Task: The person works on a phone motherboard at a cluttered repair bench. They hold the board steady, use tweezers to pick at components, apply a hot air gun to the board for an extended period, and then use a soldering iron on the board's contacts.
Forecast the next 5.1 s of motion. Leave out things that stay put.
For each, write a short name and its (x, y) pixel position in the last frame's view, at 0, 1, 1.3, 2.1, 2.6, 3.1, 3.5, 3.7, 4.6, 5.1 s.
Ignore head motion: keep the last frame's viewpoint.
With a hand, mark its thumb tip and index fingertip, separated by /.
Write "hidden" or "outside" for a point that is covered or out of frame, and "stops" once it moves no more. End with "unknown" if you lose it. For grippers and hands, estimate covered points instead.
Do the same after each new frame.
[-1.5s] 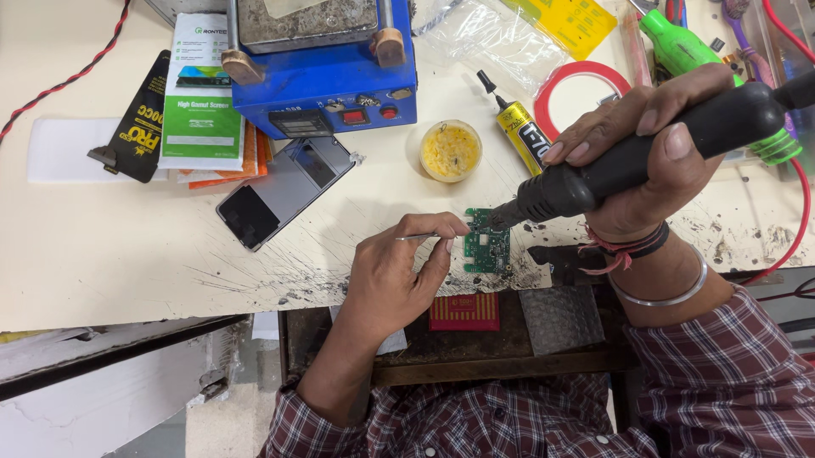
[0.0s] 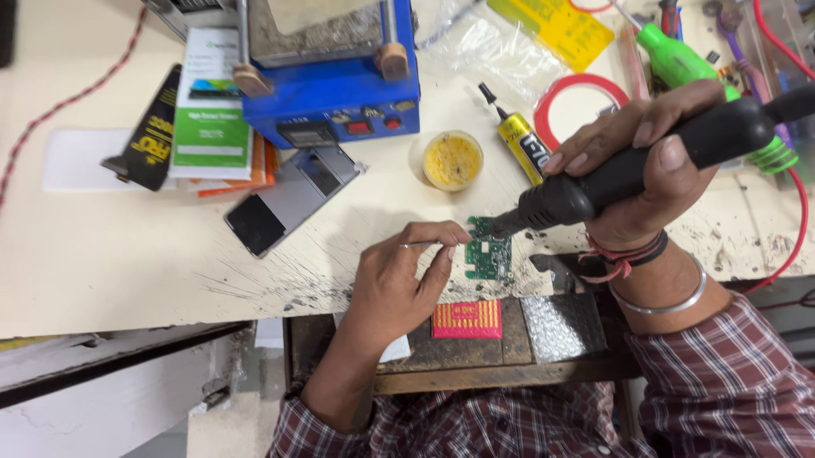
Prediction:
black hot air gun: (630, 172) (602, 170) (599, 163) (599, 163) (595, 162) (588, 166) stops
metal tweezers: (436, 243) (439, 230) (442, 222) (443, 220) (441, 218) (437, 221) (436, 222) stops
left hand: (449, 249)/(446, 236) (453, 239)/(455, 228) (457, 235)/(457, 223) (456, 232)/(457, 220) (455, 230)/(458, 221) (452, 233)/(458, 224) (450, 233)/(453, 226) stops
right hand: (671, 142)/(652, 134) (640, 137)/(626, 131) (637, 129)/(622, 125) (636, 126)/(623, 120) (630, 127)/(618, 116) (624, 130)/(614, 121) stops

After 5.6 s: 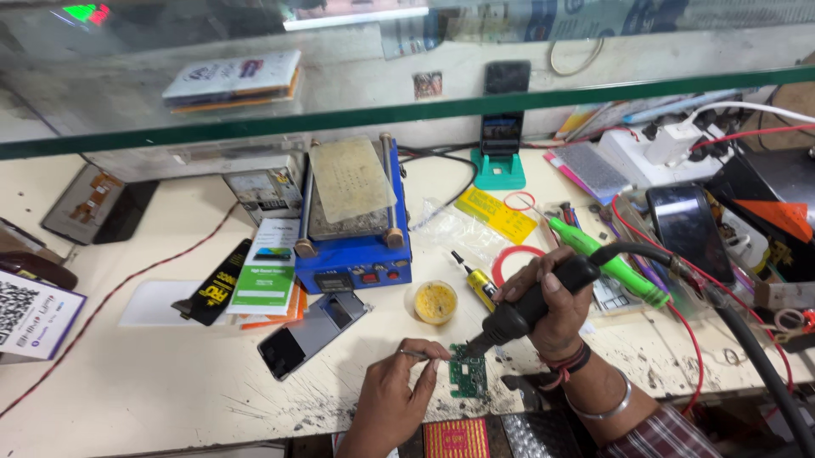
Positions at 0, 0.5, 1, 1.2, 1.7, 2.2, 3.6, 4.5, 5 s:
black hot air gun: (534, 303) (539, 300) (541, 297) (542, 296) (542, 295) (530, 305) (558, 297) (557, 298) (551, 303)
right hand: (549, 277)/(544, 273) (556, 272)/(550, 266) (558, 270)/(553, 265) (559, 268)/(554, 263) (558, 266)/(551, 263) (546, 278)/(542, 273) (579, 269)/(572, 269) (576, 271)/(568, 271) (570, 275)/(563, 275)

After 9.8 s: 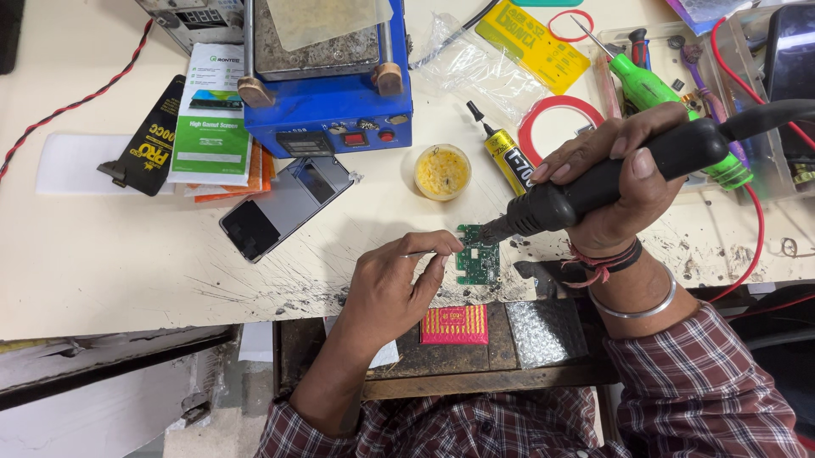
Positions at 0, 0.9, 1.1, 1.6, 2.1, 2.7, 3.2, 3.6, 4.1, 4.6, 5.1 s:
black hot air gun: (600, 184) (599, 186) (599, 185) (596, 187) (567, 196) (552, 198) (550, 197) (553, 197) (588, 189) (601, 186) (602, 186)
metal tweezers: (428, 252) (431, 254) (432, 255) (430, 253) (410, 252) (399, 252) (399, 253) (403, 253) (425, 254) stops
left hand: (444, 257)/(443, 244) (446, 259)/(443, 245) (446, 261)/(444, 246) (442, 258)/(442, 247) (426, 259)/(427, 249) (418, 258)/(414, 247) (417, 258)/(414, 249) (421, 259)/(419, 250) (438, 258)/(443, 246) (443, 261)/(443, 248) (445, 260)/(441, 246)
right hand: (641, 151)/(625, 148) (641, 152)/(624, 151) (642, 153)/(623, 151) (637, 155)/(619, 151) (600, 164)/(587, 155) (584, 164)/(575, 155) (582, 164)/(573, 155) (586, 165)/(577, 155) (631, 155)/(613, 147) (642, 151)/(626, 148) (643, 152)/(625, 149)

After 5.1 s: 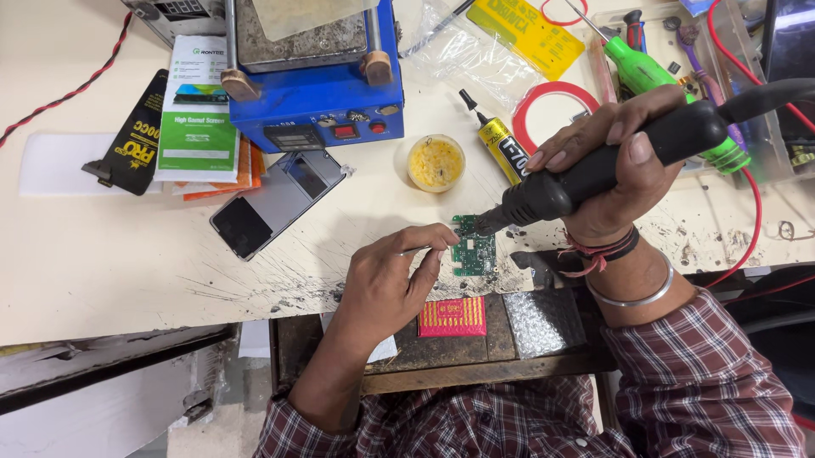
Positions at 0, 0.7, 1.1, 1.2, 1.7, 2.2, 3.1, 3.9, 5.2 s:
black hot air gun: (597, 172) (596, 170) (597, 168) (597, 170) (598, 169) (598, 170) (596, 169) (597, 169) outside
metal tweezers: (425, 248) (427, 248) (426, 245) (425, 245) (421, 243) (424, 249) (426, 249) (423, 249) (393, 239)
left hand: (441, 251)/(437, 238) (441, 252)/(438, 235) (439, 252)/(437, 237) (439, 251)/(436, 236) (437, 248)/(433, 236) (440, 252)/(436, 239) (441, 252)/(437, 239) (440, 251)/(436, 241) (418, 240)/(414, 236)
right hand: (638, 137)/(620, 134) (639, 135)/(620, 132) (639, 134)/(620, 132) (639, 134)/(621, 131) (639, 136)/(622, 132) (639, 136)/(620, 133) (635, 137)/(619, 133) (639, 134)/(620, 137) outside

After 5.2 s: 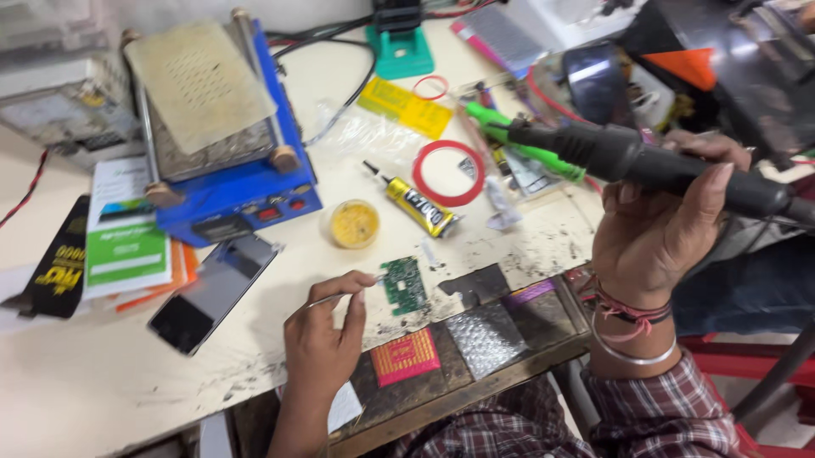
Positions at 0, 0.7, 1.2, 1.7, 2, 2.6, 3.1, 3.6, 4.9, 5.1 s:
black hot air gun: (656, 165) (709, 149) stops
left hand: (360, 292)/(356, 289) (357, 286)/(353, 283) (358, 285)/(352, 277) (344, 290)/(334, 282) (349, 291)/(337, 284) (351, 290)/(341, 283) (357, 290)/(350, 287) stops
right hand: (717, 180)/(700, 172) (728, 200)/(710, 197) outside/(814, 236) (805, 146)/outside outside outside (771, 211)/(774, 206) (757, 184)/(730, 167) outside outside

